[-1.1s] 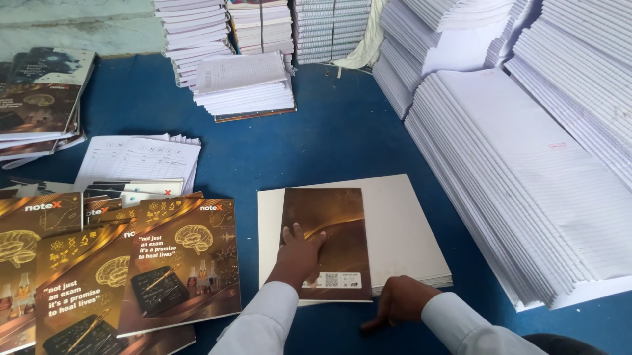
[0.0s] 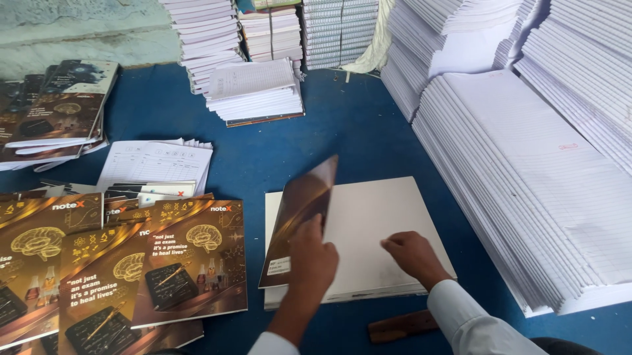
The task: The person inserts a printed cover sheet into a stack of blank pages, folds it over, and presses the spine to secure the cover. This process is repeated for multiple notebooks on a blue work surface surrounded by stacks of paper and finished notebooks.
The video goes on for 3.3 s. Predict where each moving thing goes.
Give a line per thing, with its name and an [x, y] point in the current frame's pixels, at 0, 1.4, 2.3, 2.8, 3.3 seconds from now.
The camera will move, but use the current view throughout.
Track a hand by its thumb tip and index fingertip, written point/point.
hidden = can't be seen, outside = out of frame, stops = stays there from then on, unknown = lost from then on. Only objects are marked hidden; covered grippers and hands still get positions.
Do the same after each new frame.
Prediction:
folded brown noteX cover: [299, 221] [199, 251] stops
brown printed cover sheet with white inside: [361, 235] [335, 234] [327, 218] [292, 218] [277, 214]
left hand: [326, 242]/[316, 214] [224, 243]/[225, 237] [285, 252]/[282, 237] [286, 255]/[281, 236] [288, 256]/[286, 239]
right hand: [381, 242]/[385, 243] [435, 230]/[436, 228] [446, 197]/[442, 209] [382, 193]/[377, 202] [336, 229]/[349, 194]

